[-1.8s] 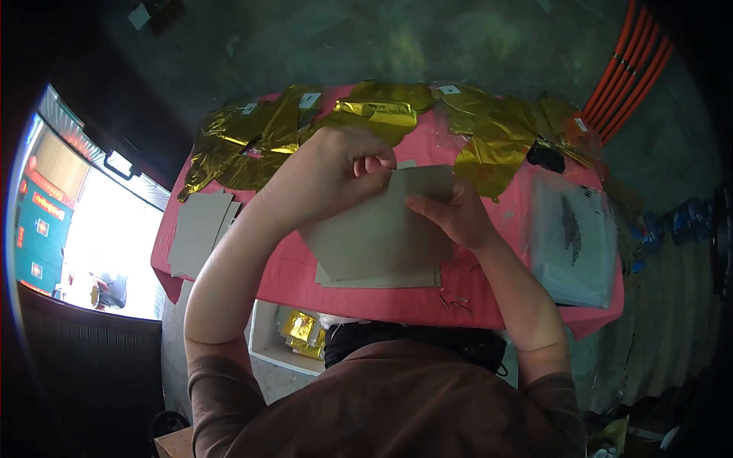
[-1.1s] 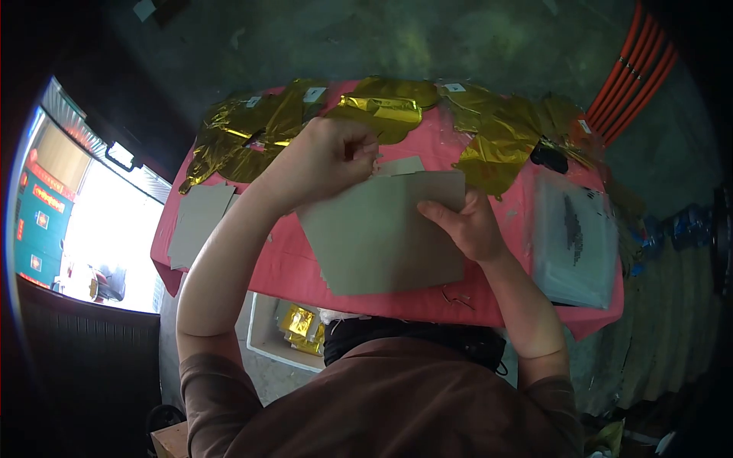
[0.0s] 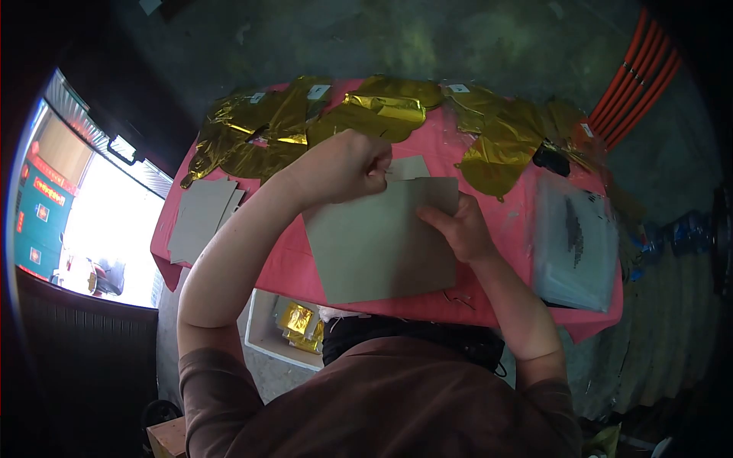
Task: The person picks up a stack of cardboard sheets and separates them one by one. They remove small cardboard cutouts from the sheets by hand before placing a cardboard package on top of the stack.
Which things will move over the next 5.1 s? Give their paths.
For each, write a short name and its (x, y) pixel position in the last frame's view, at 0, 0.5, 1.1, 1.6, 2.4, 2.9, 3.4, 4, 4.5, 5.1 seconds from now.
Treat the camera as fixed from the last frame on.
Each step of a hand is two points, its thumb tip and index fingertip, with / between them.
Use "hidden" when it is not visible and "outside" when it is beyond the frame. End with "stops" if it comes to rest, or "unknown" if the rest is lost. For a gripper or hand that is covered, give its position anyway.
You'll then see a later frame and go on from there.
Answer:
left hand: (375, 177)/(372, 175) (384, 176)/(380, 176) (416, 172)/(422, 168) (410, 181)/(409, 177) (415, 165)/(413, 160) (407, 163)/(400, 162) (400, 177)/(399, 174) (410, 174)/(409, 167) (387, 158)/(388, 156) (414, 170)/(410, 170)

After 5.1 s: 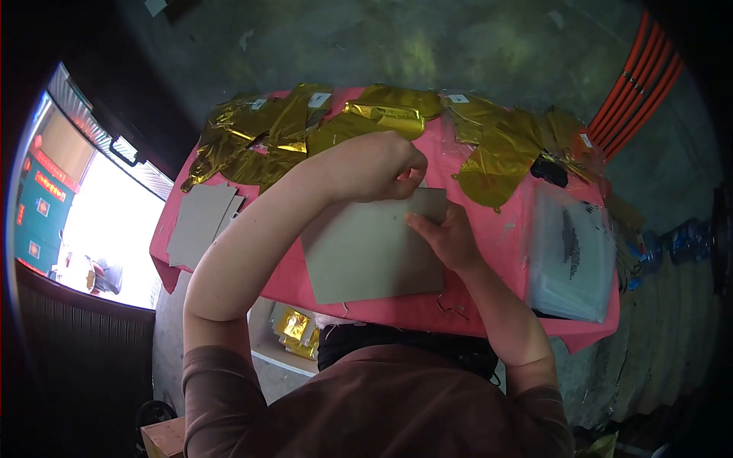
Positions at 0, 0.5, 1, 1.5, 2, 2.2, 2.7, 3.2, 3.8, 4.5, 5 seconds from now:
left hand: (409, 182)/(405, 182) (385, 154)/(384, 150) (379, 186)/(379, 185) (374, 184)/(368, 181) (375, 185)/(373, 182) (371, 186)/(372, 183) (356, 182)/(353, 180) (368, 186)/(359, 184) (366, 184)/(363, 182) (363, 183)/(355, 181) (361, 187)/(357, 181)

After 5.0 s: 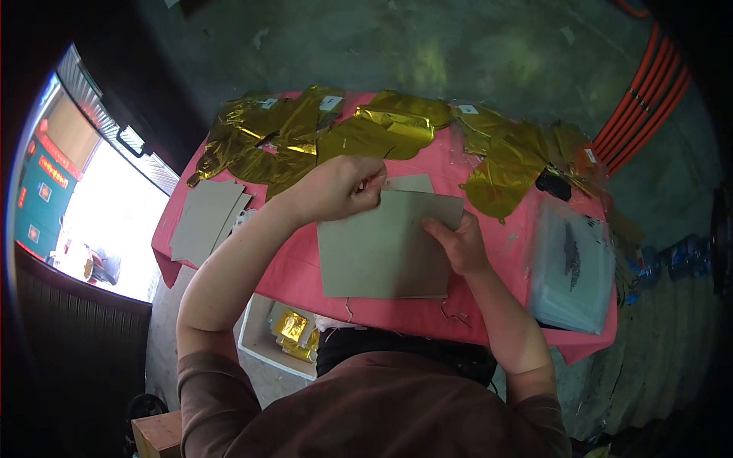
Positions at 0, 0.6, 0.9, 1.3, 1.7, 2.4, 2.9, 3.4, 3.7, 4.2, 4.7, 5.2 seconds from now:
grey cardboard sheet: (387, 244) (394, 237) (393, 236) (385, 225) (375, 224) (377, 226) (376, 223) (310, 202) (194, 218) (207, 219) stops
grey cardboard sheets with FALL print on one side: (410, 183) (410, 183) (410, 183) (410, 183) (410, 183) (410, 183) (410, 183) (410, 183) (410, 183) (410, 183) (383, 236) (390, 241)
left hand: (374, 192)/(370, 186) (340, 172)/(344, 153) (353, 214)/(355, 204) (337, 221)/(339, 211) (339, 226)/(341, 216) (339, 226)/(342, 217) (320, 205)/(328, 198) (263, 235)/(264, 221) (179, 236)/(180, 233) (211, 239)/(200, 238) (368, 214)/(357, 185) (360, 230)/(354, 207)
right hand: (428, 221)/(423, 215) (434, 219)/(430, 210) (436, 215)/(433, 203) (440, 206)/(469, 164) (414, 213)/(413, 182) (438, 204)/(434, 178) (432, 220)/(424, 206) (431, 222)/(419, 210) (428, 225)/(418, 216) (427, 239)/(437, 214) (420, 243)/(431, 215) (421, 246)/(430, 215)

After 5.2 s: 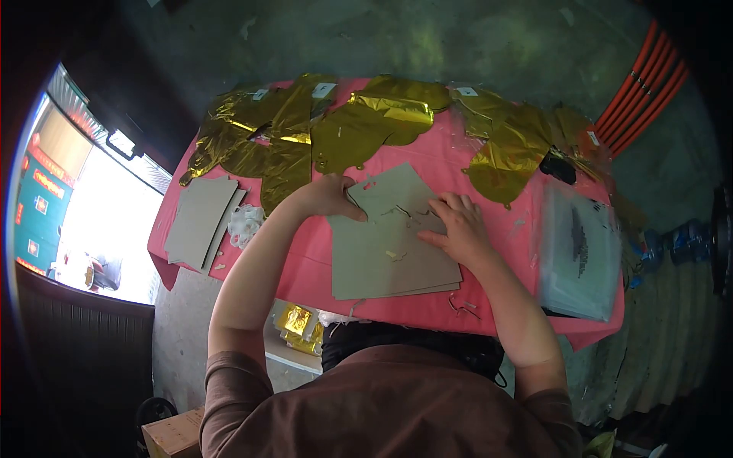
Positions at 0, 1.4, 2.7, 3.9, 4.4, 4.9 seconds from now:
grey cardboard sheets with FALL print on one side: (394, 234) (394, 195) (397, 249) (394, 251) (392, 248) (393, 244)
left hand: (361, 221)/(353, 197) (354, 203)/(352, 188) (388, 187)/(391, 185) (389, 192)/(389, 189) (380, 181)/(380, 180) (377, 192)/(380, 194)
right hand: (425, 235)/(434, 202) (440, 205)/(437, 187) (437, 238)/(425, 222) stops

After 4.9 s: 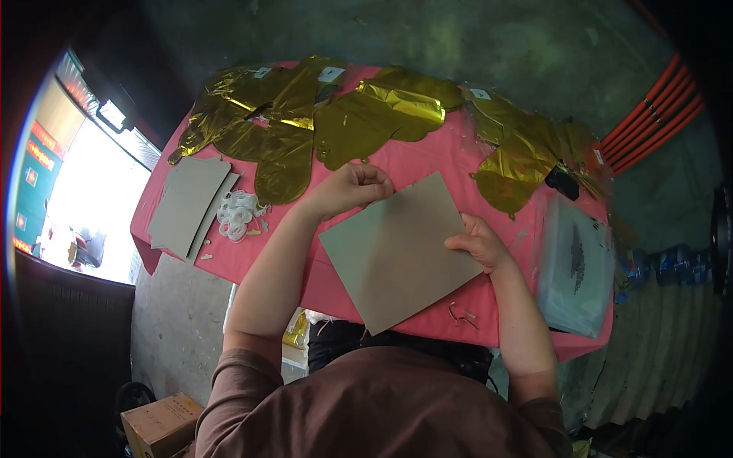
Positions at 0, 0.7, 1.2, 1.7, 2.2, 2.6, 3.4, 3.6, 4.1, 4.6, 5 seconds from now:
left hand: (386, 190)/(388, 192) (382, 183)/(383, 184) (380, 199)/(381, 198) (377, 181)/(376, 178) (379, 193)/(378, 193) (382, 188)/(381, 185) (372, 190)/(374, 189) (373, 189)/(370, 186) (381, 187)/(385, 187) (379, 191)/(379, 188) (372, 180)/(372, 181)

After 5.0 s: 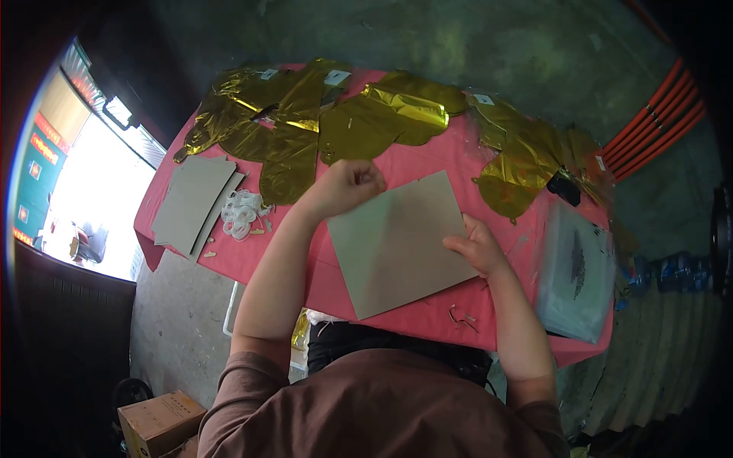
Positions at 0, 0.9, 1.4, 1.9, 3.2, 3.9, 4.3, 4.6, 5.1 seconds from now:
grey cardboard sheets with FALL print on one side: (402, 244) (397, 258) (397, 255) (401, 243) (384, 202) (411, 232) (415, 251) stops
left hand: (376, 182)/(376, 184) (397, 193)/(400, 190) (394, 181)/(395, 183) (363, 176)/(371, 171) (324, 203)/(333, 191) (338, 238)/(348, 223) (346, 271)/(364, 265) (348, 270)/(363, 262) (345, 264)/(359, 256)
right hand: (446, 241)/(436, 219) (435, 250)/(424, 229) (440, 248)/(430, 224) (450, 243)/(439, 219) (453, 226)/(445, 217) (458, 225)/(457, 208) (463, 216)/(469, 201) stops

